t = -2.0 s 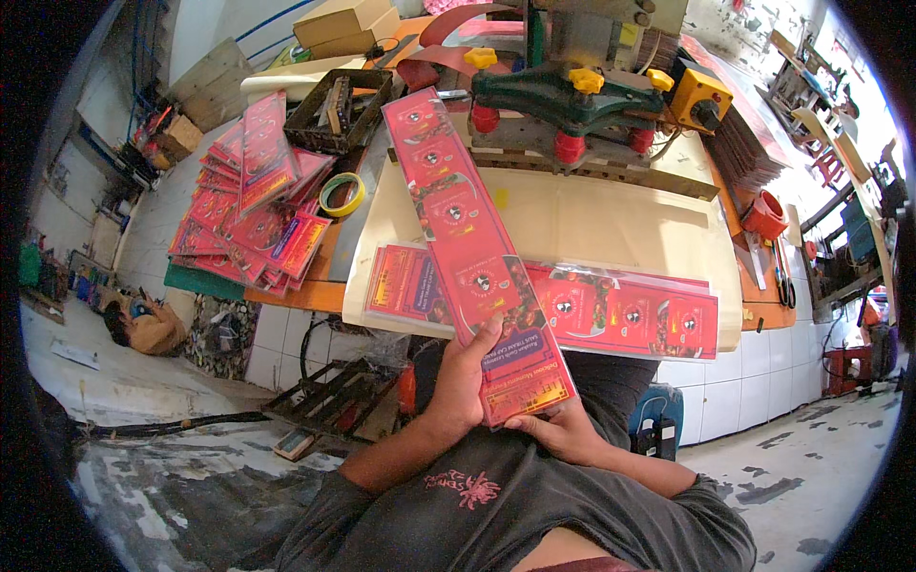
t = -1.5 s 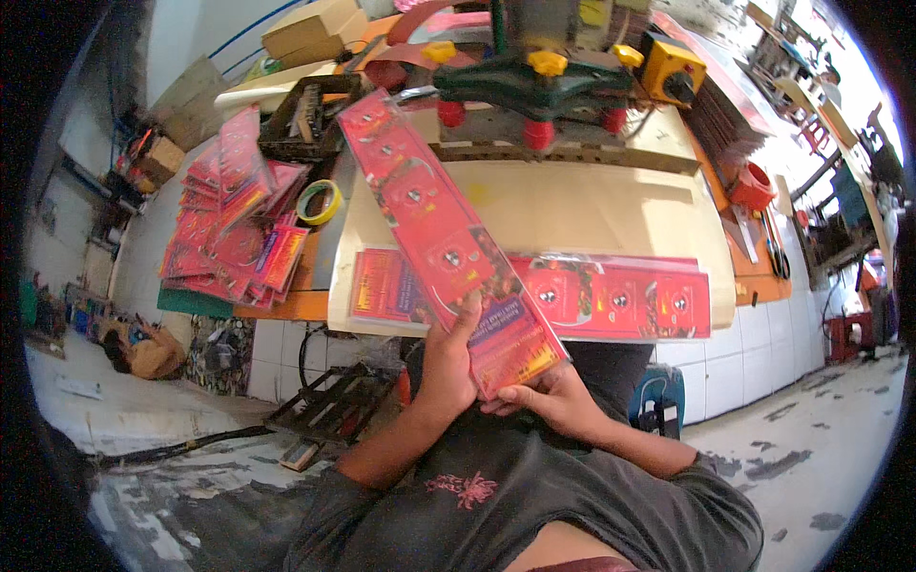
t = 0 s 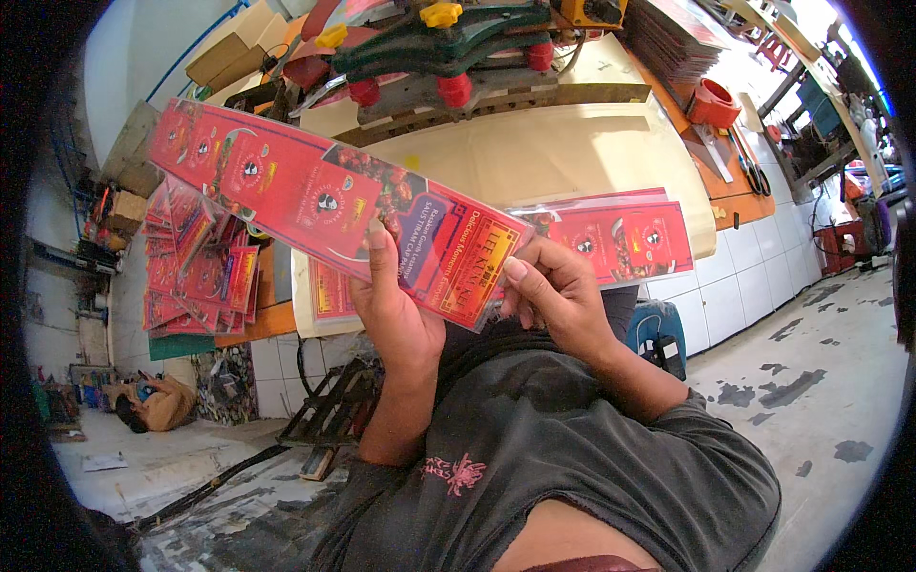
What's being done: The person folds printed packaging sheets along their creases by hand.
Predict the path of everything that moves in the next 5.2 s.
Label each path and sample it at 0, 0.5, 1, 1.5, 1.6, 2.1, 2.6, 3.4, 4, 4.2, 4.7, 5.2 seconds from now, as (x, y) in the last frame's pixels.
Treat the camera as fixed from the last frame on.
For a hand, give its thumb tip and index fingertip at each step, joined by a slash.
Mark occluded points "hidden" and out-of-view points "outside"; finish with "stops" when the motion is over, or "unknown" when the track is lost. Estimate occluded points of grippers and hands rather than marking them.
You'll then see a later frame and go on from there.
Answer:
red printed packaging sheet in clear sleeve: (318, 204) (272, 211) (127, 210) (185, 199) stops
red printed packaging sheet in clear sleeve: (551, 243) (551, 243) (551, 243) (551, 243) (551, 243) (551, 243) (473, 258) (490, 251) (504, 252) (506, 251) (513, 241) (511, 257)
left hand: (373, 232)/(381, 215) (311, 255)/(310, 237) (128, 226)/(132, 219) (189, 214)/(181, 210) (182, 214)/(176, 212) (170, 515)/(185, 461) (280, 561)/(283, 455) (350, 286)/(335, 271) (367, 291)/(345, 271) (373, 291)/(349, 268) (303, 290)/(283, 278) (263, 274)/(275, 256)
right hand: (515, 264)/(512, 284) (541, 262)/(535, 274) (552, 271)/(548, 280) (565, 274)/(564, 283) (573, 267)/(572, 276) (656, 206)/(670, 207) (629, 224)/(670, 206) (665, 231)/(697, 233) (678, 220)/(693, 224) (684, 213)/(694, 215) (711, 201)/(699, 171) (704, 203)/(680, 170)

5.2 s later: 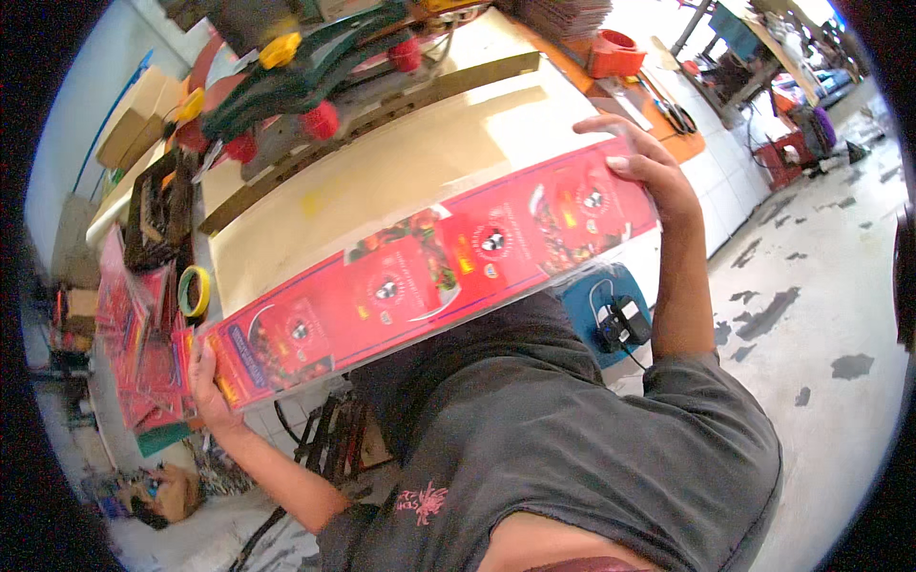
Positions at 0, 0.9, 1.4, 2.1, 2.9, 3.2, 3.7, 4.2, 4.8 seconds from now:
red printed packaging sheet in clear sleeve: (422, 272) (390, 183) (397, 189) (391, 200) (376, 172) (380, 169) (367, 173) stops
left hand: (204, 346)/(211, 325) (217, 285)/(223, 262) (221, 302)/(226, 297) (215, 313)/(221, 310) (227, 273)/(227, 262) (229, 273)/(229, 260) (232, 272)/(232, 260) stops
right hand: (619, 161)/(586, 132) (628, 96)/(614, 83) (624, 94)/(603, 94) (570, 121)/(564, 113) (532, 100)/(532, 95) (535, 100)/(537, 96) (543, 97)/(546, 92) stops

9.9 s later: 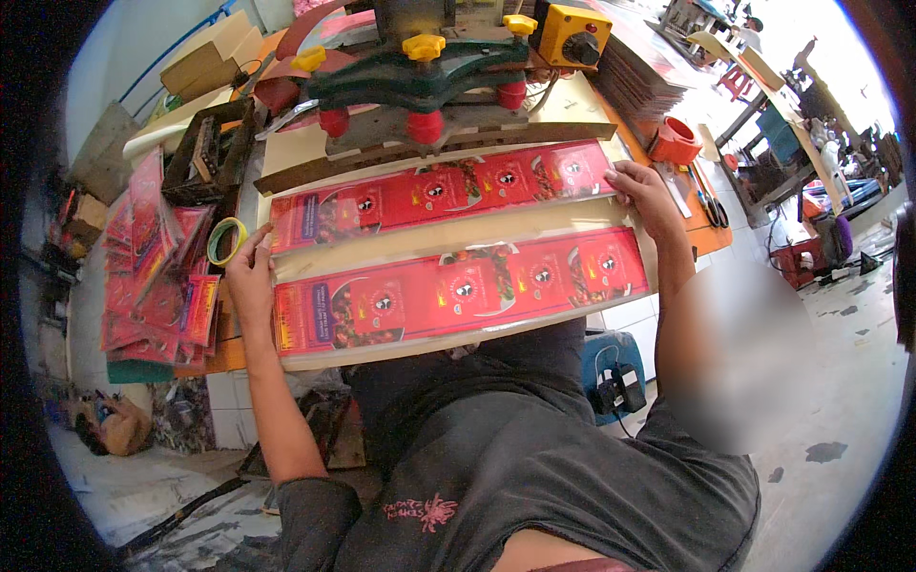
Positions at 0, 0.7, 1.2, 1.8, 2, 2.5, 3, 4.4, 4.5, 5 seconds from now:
red printed packaging sheet in clear sleeve: (437, 192) (471, 290) (433, 361) (428, 367) (434, 360) (609, 320) (635, 281) (344, 258) (350, 262) (363, 271)
left hand: (266, 239)/(269, 226) (245, 399)/(215, 361) (419, 273)/(413, 240) (446, 248)/(445, 232) (366, 239)/(356, 224) (140, 399)/(137, 400) (177, 400)/(168, 385) (278, 278)/(264, 258) (288, 277)/(274, 257) (307, 275)/(291, 255)
right hand: (609, 174)/(605, 177) (661, 221)/(645, 210) (564, 272)/(545, 258) (540, 285)/(523, 264) (558, 293)/(544, 268) (779, 240)/(769, 218) (789, 200)/(784, 186) (574, 262)/(545, 240) (571, 262)/(545, 233) (567, 270)/(539, 244)

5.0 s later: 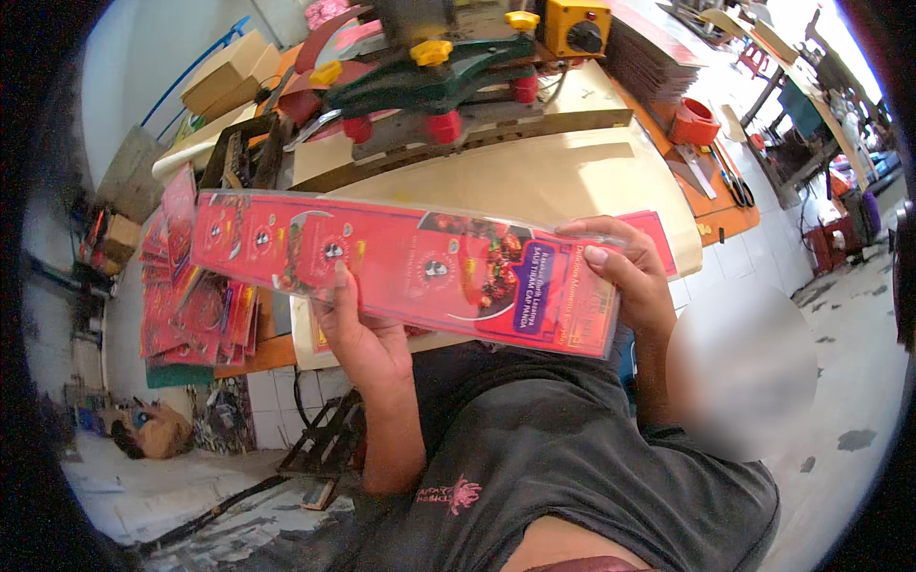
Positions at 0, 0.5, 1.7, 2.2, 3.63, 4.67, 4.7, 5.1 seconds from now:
red printed packaging sheet in clear sleeve: (394, 266) (412, 245) (502, 252) (508, 248) (482, 199) (466, 186) (466, 186) (459, 190)
left hand: (341, 272)/(325, 255) (326, 263)/(324, 250) (297, 246)/(306, 234) (297, 248)/(305, 243) (305, 233)/(298, 223) (307, 223)/(303, 221) stops
right hand: (590, 256)/(563, 233) (645, 240)/(621, 228) (711, 170)/(693, 167) (713, 165)/(692, 161) (638, 163)/(638, 147) (617, 154)/(617, 148) stops

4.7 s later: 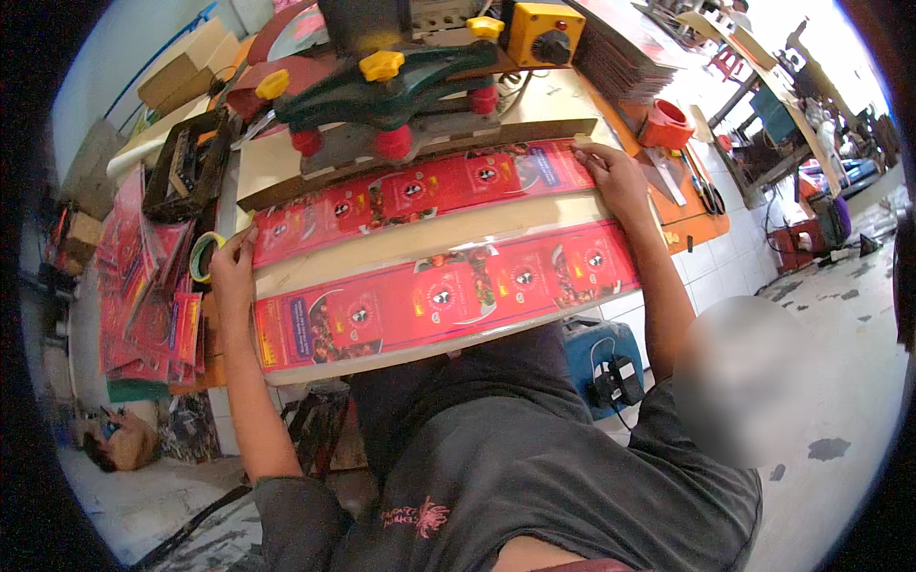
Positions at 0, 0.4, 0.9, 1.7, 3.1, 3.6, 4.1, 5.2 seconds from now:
left hand: (251, 232)/(248, 228) (254, 234)/(251, 229) (258, 230)/(252, 227) (251, 233)/(247, 229) (258, 256)/(255, 250) (252, 259)/(248, 252) (253, 260)/(248, 255) (261, 234)/(253, 224)
right hand: (579, 155)/(580, 149) (582, 153)/(583, 146) (584, 153)/(586, 148) (578, 155)/(578, 146) (603, 187)/(595, 171) (599, 185)/(590, 172) (598, 185)/(591, 173) (578, 156)/(576, 147)

